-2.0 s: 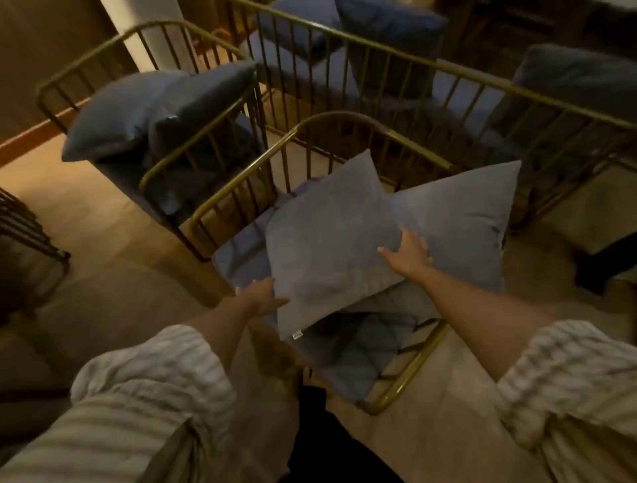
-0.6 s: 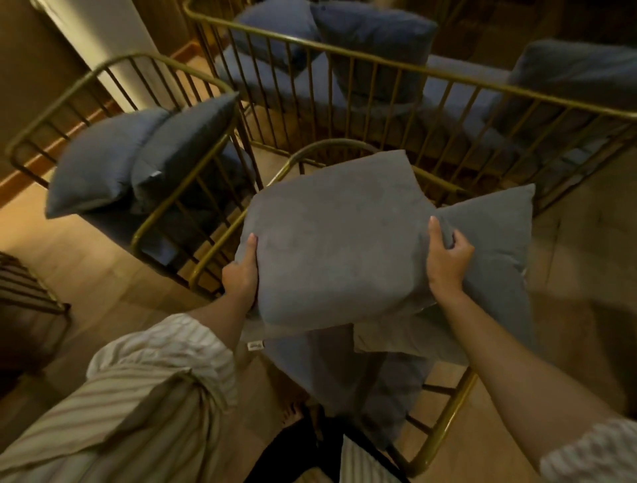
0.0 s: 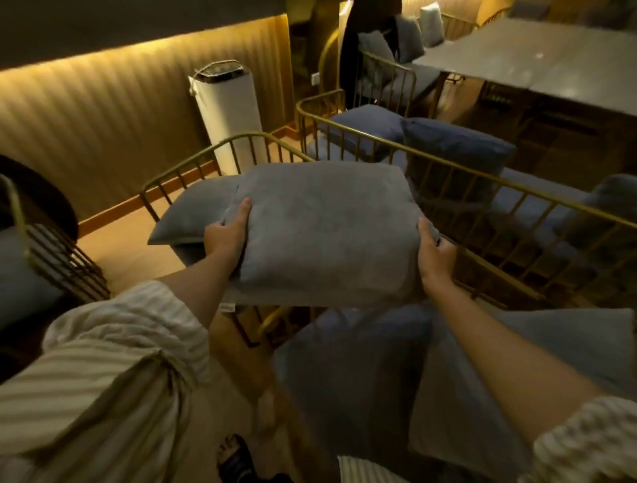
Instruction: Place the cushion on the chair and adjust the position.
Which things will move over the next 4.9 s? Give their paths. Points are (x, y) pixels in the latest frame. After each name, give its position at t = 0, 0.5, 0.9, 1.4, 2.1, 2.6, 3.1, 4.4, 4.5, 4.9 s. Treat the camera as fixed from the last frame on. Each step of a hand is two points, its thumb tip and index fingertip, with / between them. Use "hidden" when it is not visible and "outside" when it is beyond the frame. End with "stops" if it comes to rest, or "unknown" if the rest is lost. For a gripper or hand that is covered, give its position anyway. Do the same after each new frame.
grey square cushion: (326, 231) (233, 207) (241, 200) (251, 206) (254, 199) (247, 188) stops
grey square cushion: (498, 388) (498, 388) (498, 388) (498, 388) (498, 388) (498, 388) (498, 388) (511, 380) (514, 381) (504, 385)
left hand: (246, 192)/(233, 218) (102, 155)/(116, 186) (131, 138)/(142, 168) (174, 141)/(171, 161) (186, 164)/(180, 149) (236, 202)/(248, 185) (321, 292)/(336, 274) (437, 374)/(417, 363) (439, 369)/(423, 373) (436, 350)/(428, 369)
right hand: (423, 220)/(417, 232) (269, 186)/(262, 201) (254, 159)/(255, 180) (258, 161)/(254, 171) (220, 194)/(240, 188) (265, 283)/(294, 289) (347, 432)/(390, 464) (556, 388)/(626, 424) (536, 387)/(624, 420) (549, 388)/(629, 430)

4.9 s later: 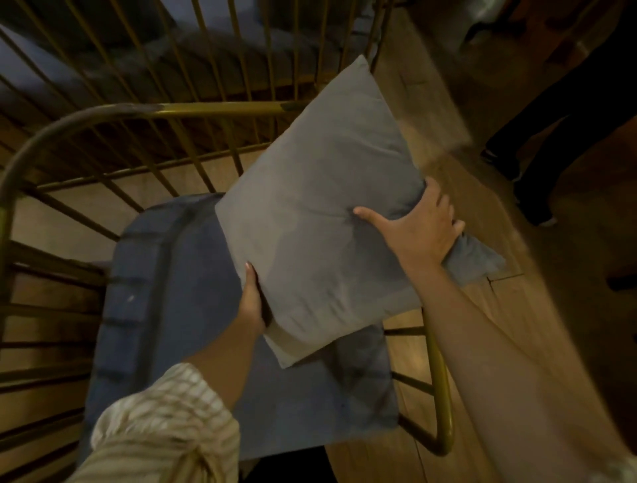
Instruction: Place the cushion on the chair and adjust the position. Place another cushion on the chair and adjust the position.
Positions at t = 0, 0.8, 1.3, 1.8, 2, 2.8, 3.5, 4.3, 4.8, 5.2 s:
grey square cushion: (328, 219) (247, 333) (246, 340) (248, 358) stops
left hand: (248, 259)/(263, 276) (131, 360)/(118, 364) (141, 364)/(119, 378) (129, 398)/(91, 352) (76, 421)/(22, 353) unknown
right hand: (356, 206)/(427, 181) (292, 360)/(346, 350) (302, 365)/(347, 359) (239, 368)/(282, 345) (185, 360)/(231, 311) unknown

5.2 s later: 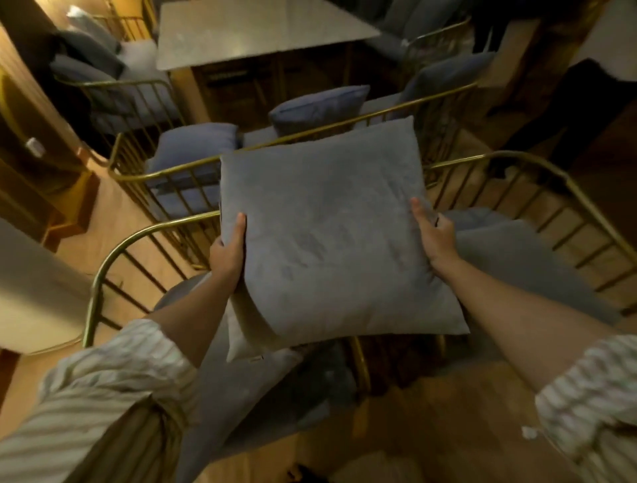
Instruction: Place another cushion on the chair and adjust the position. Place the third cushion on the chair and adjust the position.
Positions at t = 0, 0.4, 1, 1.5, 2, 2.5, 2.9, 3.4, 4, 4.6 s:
grey square cushion: (333, 239) (454, 228) (493, 183) (477, 159) (454, 178) (445, 193) (456, 185) (459, 175) stops
left hand: (240, 213)/(234, 235) (407, 174)/(374, 196) (500, 119)/(444, 146) (494, 97)/(445, 126) (470, 133)/(436, 155) (451, 156)/(419, 170) (480, 195)/(456, 188) (438, 238)/(406, 221) (345, 358)/(288, 338) (247, 388)/(209, 390)
right hand: (416, 195)/(415, 212) (629, 179)/(593, 205) outside/(633, 146) (594, 103)/(584, 117) (540, 136)/(536, 142) (518, 155)/(525, 161) (527, 179)/(528, 148) (490, 202)/(482, 175) (372, 285)/(367, 249) (278, 309)/(278, 280)

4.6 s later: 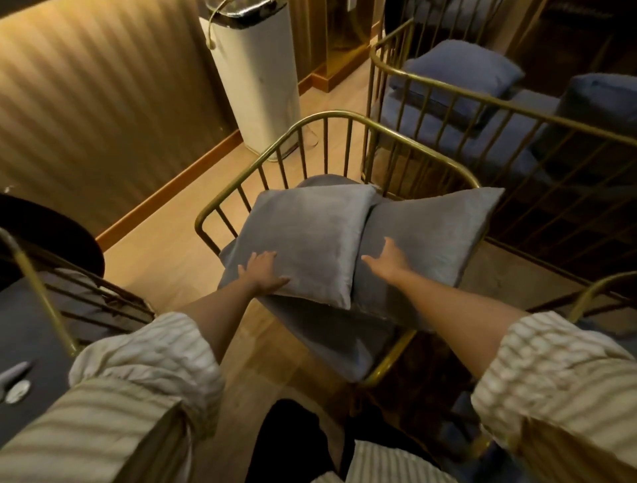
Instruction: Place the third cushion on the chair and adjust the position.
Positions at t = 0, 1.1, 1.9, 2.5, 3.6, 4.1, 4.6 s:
grey square cushion: (302, 242) (300, 239) (349, 201) (493, 282) outside outside outside
left hand: (291, 277)/(274, 253) (243, 225)/(244, 247) (262, 155)/(265, 183) (393, 193)/(379, 228) outside/(593, 409) outside/(586, 415) (443, 301)/(424, 276)
right hand: (363, 255)/(389, 236) (326, 220)/(352, 237) (400, 198)/(406, 212) outside/(624, 376) outside outside (518, 343)/(537, 322)

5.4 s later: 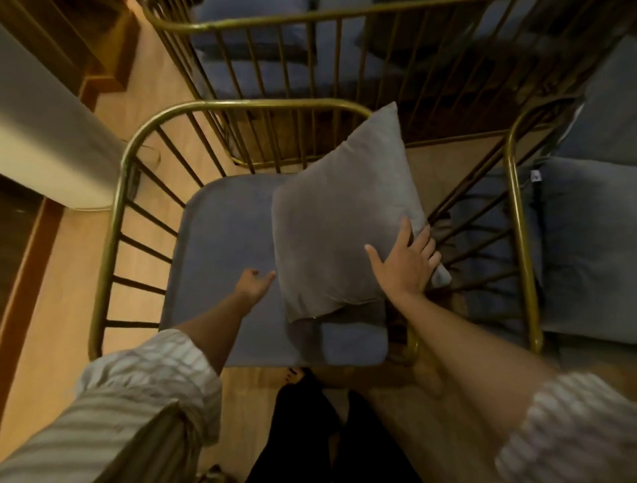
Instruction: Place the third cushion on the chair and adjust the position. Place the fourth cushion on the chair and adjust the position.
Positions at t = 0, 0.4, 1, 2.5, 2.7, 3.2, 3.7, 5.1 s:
grey square cushion: (592, 249) (592, 249) (592, 249) (592, 249) (592, 249) (592, 249) (592, 249) (611, 241)
grey square cushion: (343, 224) (350, 220) (322, 236) (272, 299) stops
left hand: (274, 272)/(254, 274) (284, 267)/(284, 288) (252, 260)/(250, 284) (229, 340)/(212, 304) (258, 324)/(241, 281) (431, 299)/(409, 256) outside/(630, 289) outside
right hand: (368, 245)/(408, 220) (373, 243)/(413, 226) (363, 227)/(401, 215) (329, 326)/(360, 309) (347, 328)/(384, 306) (529, 344)/(573, 338) outside outside

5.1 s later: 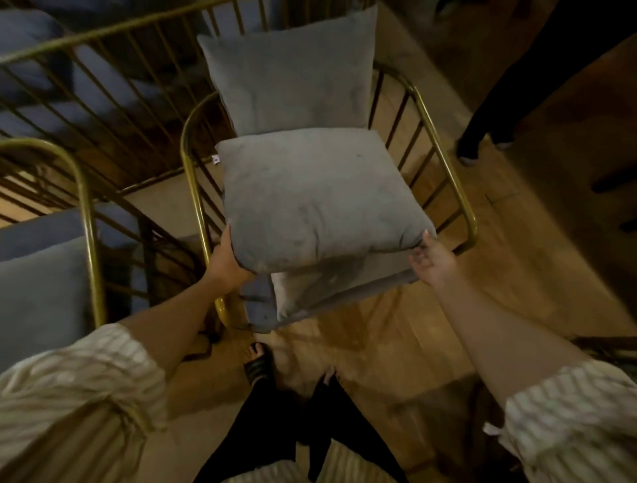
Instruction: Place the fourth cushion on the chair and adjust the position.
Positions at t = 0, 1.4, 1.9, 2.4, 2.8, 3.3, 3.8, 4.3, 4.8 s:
grey square cushion: (317, 197) (305, 163) (254, 139) outside outside outside outside outside (39, 197)
left hand: (272, 266)/(239, 217) (200, 114)/(196, 142) (6, 36)/(42, 75) outside unknown
right hand: (424, 232)/(418, 235) (351, 142)/(403, 117) (327, 73)/(382, 63) outside outside outside outside outside outside/(17, 160)

